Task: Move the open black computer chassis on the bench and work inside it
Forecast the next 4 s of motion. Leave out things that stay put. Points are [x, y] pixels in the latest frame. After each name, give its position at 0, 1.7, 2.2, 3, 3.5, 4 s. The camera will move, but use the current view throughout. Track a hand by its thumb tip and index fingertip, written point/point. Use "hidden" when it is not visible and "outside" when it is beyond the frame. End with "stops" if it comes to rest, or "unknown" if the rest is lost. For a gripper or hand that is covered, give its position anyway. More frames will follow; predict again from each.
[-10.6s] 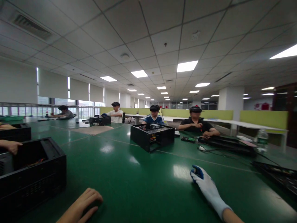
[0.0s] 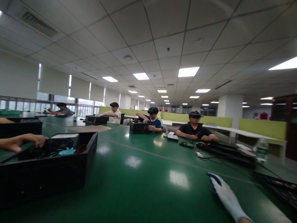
open black computer chassis: [141, 127] [141, 127] [141, 127] [141, 144] [144, 159] outside
right hand: [213, 177]/[211, 174] [209, 177]/[212, 176] [210, 176]/[212, 176] [205, 181]/[205, 175] [203, 181]/[202, 174] [235, 216]/[224, 199]

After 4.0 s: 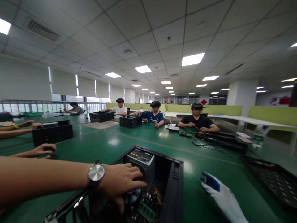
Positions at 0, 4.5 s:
open black computer chassis: [135, 192] [62, 152]
open black computer chassis: [130, 121] [140, 168]
left hand: [127, 210]/[149, 188] [128, 193]/[133, 193]
right hand: [205, 181]/[204, 173] [201, 174]/[202, 167]

